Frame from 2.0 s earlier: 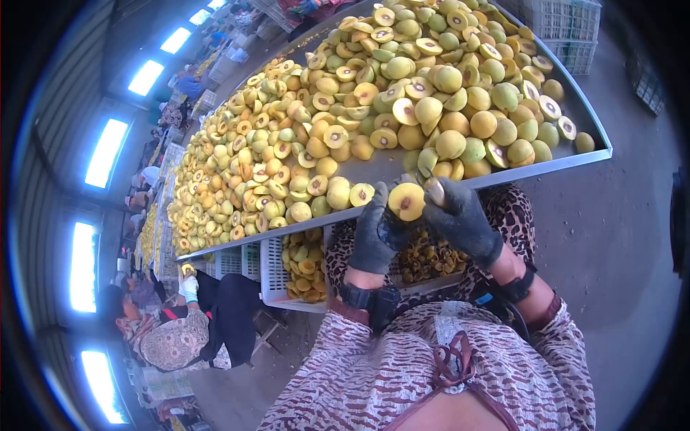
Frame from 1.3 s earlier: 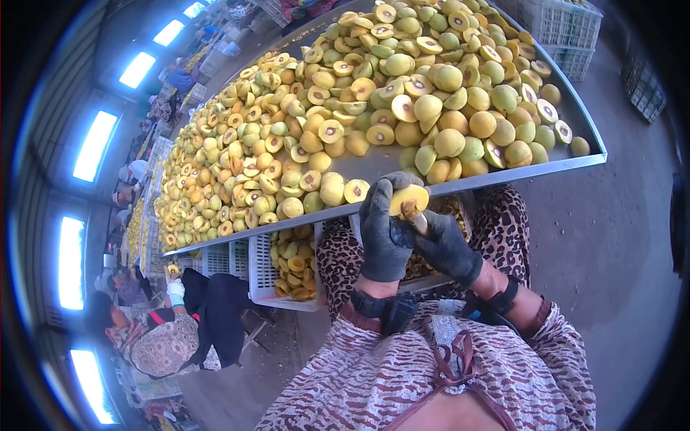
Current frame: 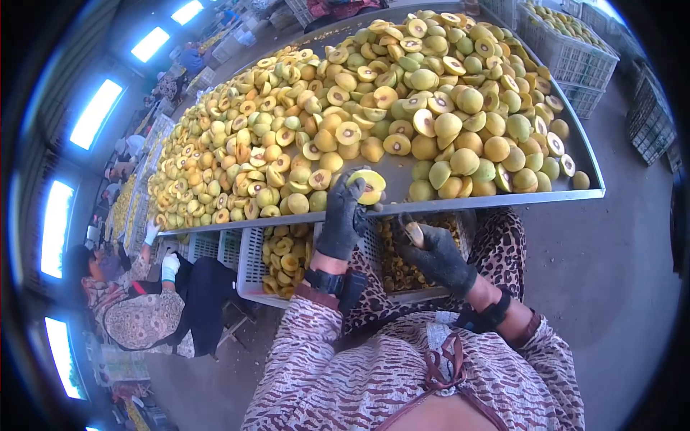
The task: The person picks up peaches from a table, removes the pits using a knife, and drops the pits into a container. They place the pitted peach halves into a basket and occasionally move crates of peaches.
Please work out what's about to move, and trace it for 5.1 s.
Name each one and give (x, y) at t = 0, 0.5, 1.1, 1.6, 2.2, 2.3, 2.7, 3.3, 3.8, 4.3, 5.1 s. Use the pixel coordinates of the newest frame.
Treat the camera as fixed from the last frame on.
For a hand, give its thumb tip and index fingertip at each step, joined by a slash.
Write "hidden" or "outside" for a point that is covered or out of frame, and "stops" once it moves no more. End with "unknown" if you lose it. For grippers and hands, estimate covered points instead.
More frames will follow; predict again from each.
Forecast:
pitting knife: (413, 232) (422, 222) (419, 235) (423, 230) (429, 225) (414, 222) (401, 237) (404, 235) (409, 240) (402, 248) (406, 256)
yellow peach half: (367, 186) (410, 207) (413, 217) (301, 254) hidden hidden hidden hidden hidden hidden hidden
yellow peach half: (347, 134) (347, 134) (347, 134) (347, 134) (351, 153) (348, 176) (383, 229) (391, 221) (393, 225) (382, 232) (398, 242)
left hand: (366, 182)/(370, 174) (390, 199)/(403, 191) (388, 196)/(409, 203) (290, 216)/(291, 215) (356, 154)/(350, 140) (351, 173)/(353, 160) (365, 220)/(381, 206) (360, 202)/(385, 204) (363, 207)/(384, 206) (355, 214)/(377, 217) (372, 212)/(402, 224)
right hand: (406, 248)/(409, 246) (412, 231)/(412, 229) (405, 253)/(402, 251) (432, 267)/(437, 267) (417, 240)/(423, 244) (402, 238)/(404, 241) (395, 250)/(396, 247) (387, 244)/(389, 234) (393, 247)/(397, 242) (394, 260)/(395, 257) (385, 264)/(380, 253)

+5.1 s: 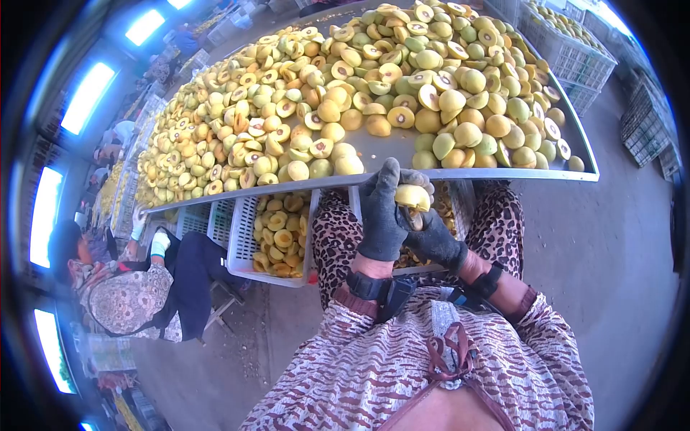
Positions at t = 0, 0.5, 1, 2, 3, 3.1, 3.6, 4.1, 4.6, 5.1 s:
pitting knife: (415, 219) hidden hidden (419, 199) (411, 199) (410, 197) (405, 208) (415, 228) (397, 246) (418, 213)
yellow peach half: (412, 197) (422, 211) hidden hidden hidden hidden hidden hidden hidden hidden
yellow peach half: (348, 167) (348, 167) (348, 167) (405, 182) (396, 179) (395, 179) (396, 188) (408, 205) (374, 203) hidden
yellow peach half: (343, 153) (343, 153) (343, 153) (343, 153) (343, 153) (343, 153) (343, 153) (343, 153) (343, 153) (353, 138)
left hand: (389, 163)/(417, 179) (368, 179)/(402, 208) (302, 182)/(297, 186) (378, 174)/(399, 161) (365, 162)/(387, 163) (364, 162)/(387, 164) (364, 168)/(384, 174) (379, 176)/(403, 191) (330, 183)/(366, 191) (353, 142)/(341, 131)
right hand: (393, 225)/(388, 216) (384, 263)/(369, 229) (429, 246)/(433, 240) (416, 209)/(414, 214) (399, 205)/(397, 210) (398, 205)/(397, 207) (386, 216)/(389, 214) (409, 266)/(400, 258) (387, 257)/(383, 244) (412, 229)/(420, 232)

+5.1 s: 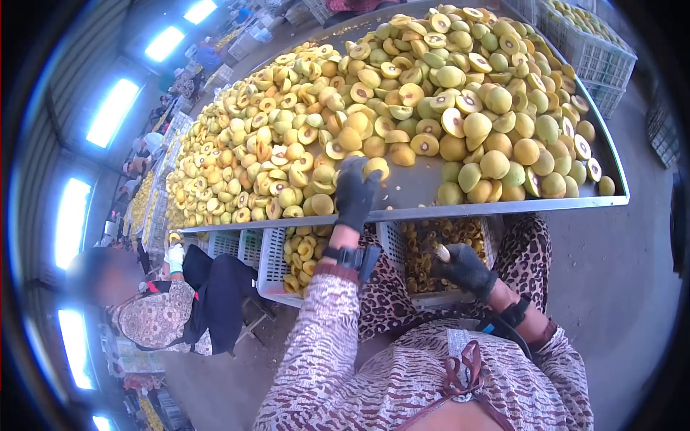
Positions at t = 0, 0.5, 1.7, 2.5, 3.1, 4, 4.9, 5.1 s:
pitting knife: (441, 251) (437, 226) (436, 250) (442, 261) (446, 268) (427, 230) (392, 271) (424, 264)
yellow peach half: (375, 169) (407, 201) (428, 235) (456, 251) hidden hidden hidden hidden
yellow peach half: (344, 178) (344, 178) (344, 178) (344, 178) (363, 189) (413, 220) (380, 252) (316, 254)
left hand: (375, 176)/(363, 163) (393, 188)/(411, 183) (401, 208)/(432, 216) (428, 200)/(460, 232) (346, 173)/(345, 164) (382, 202)/(411, 198) (339, 228)/(375, 237) (297, 232)/(311, 232)
right hand: (433, 268)/(442, 270) (440, 236)/(440, 232) (438, 254)/(431, 265) (459, 265)/(449, 262) (440, 275)/(445, 276) (424, 239)/(425, 236) (401, 276)/(400, 293) (431, 277)/(432, 281)

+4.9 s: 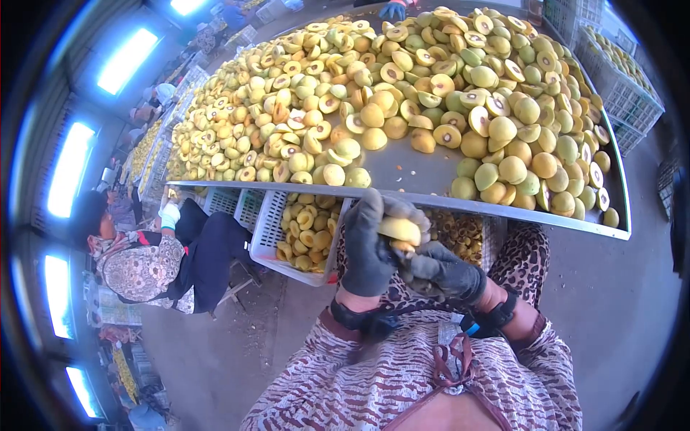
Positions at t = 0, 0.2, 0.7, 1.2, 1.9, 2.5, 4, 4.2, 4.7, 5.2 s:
pitting knife: (405, 252) (433, 252) (485, 228) (479, 187) (466, 215) (457, 229) (473, 192) (459, 213) (440, 218) (436, 261)
yellow peach half: (399, 231) (322, 225) hidden hidden hidden hidden hidden hidden hidden hidden
yellow peach half: hidden hidden (448, 144) (449, 203) (458, 204) (458, 210) hidden hidden hidden hidden
yellow peach half: hidden hidden hidden hidden hidden hidden (436, 191) (451, 191) (429, 202) (403, 214)
left hand: (362, 199)/(394, 215) (307, 198)/(320, 201) (451, 146)/(447, 132) (443, 203)/(444, 187) (445, 191)/(456, 186) (438, 177)/(457, 192) (419, 181)/(436, 168) (423, 183)/(443, 169) (398, 181)/(426, 180) (370, 188)/(400, 199)
right hand: (415, 259)/(408, 276) (439, 265)/(438, 270) (477, 232)/(477, 241) (472, 199)/(473, 201) (461, 227)/(457, 237) (456, 237)/(447, 251) (459, 201)/(461, 206) (450, 225)/(452, 220) (433, 229)/(433, 224) (433, 284)/(424, 276)

